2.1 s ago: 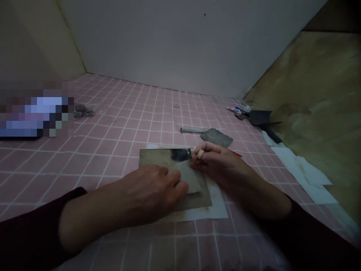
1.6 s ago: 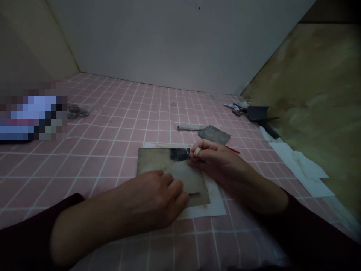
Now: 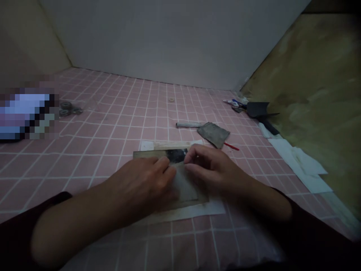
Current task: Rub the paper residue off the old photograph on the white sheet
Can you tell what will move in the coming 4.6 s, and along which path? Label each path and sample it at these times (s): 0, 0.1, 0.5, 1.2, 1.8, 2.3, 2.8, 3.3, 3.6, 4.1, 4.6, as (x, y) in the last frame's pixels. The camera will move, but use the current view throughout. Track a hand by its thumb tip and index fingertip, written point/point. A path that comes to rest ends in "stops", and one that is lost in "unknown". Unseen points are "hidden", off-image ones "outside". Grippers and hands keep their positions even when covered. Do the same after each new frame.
right hand: (187, 167)/(189, 169) (188, 171)/(189, 174) (186, 168)/(191, 174) (188, 167)/(192, 173) (194, 166)/(198, 170) (186, 164)/(188, 172) (187, 165)/(187, 168) (191, 162)/(192, 168) (191, 164)/(193, 169) (190, 164)/(190, 167) (187, 163)/(187, 167)

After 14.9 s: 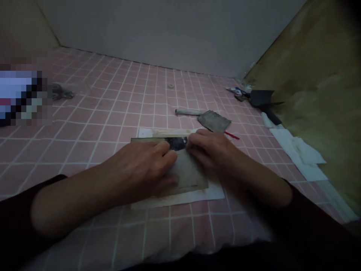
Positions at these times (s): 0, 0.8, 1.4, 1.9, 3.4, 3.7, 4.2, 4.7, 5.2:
small cream ring: hidden hidden hidden hidden (193, 151) (194, 151) (194, 155) (185, 164) (184, 162)
right hand: (192, 149)/(193, 155) (191, 151)/(192, 154) (195, 148)/(197, 153) (193, 149)/(193, 153) (193, 148)/(190, 147) (193, 148)/(189, 147) (191, 156)/(189, 153) (185, 165)/(185, 162) (185, 162)/(184, 162)

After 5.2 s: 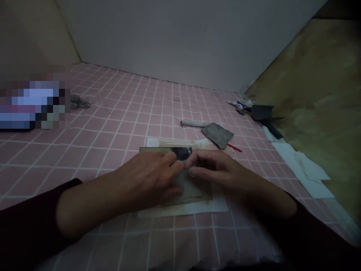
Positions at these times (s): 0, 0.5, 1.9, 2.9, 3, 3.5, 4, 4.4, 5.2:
small cream ring: (190, 172) (197, 169) (193, 161) (196, 160) (197, 163) (197, 172) hidden hidden hidden
right hand: (191, 172)/(189, 172) (195, 163)/(191, 166) (198, 166)/(195, 164) (195, 164)/(197, 162) (196, 169)/(196, 164) (200, 175)/(196, 174) (195, 196)/(195, 203) (198, 199)/(195, 207) (195, 197)/(195, 205)

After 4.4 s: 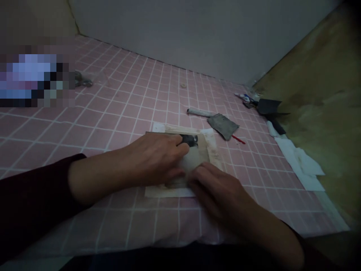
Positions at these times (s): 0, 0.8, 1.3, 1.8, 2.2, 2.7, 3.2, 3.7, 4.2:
right hand: (203, 184)/(200, 191) (200, 182)/(200, 189) (205, 181)/(201, 187) (206, 182)/(203, 189) (206, 179)/(202, 184) (204, 183)/(195, 187) (208, 180)/(205, 186) (207, 176)/(203, 181) (206, 179)/(200, 184)

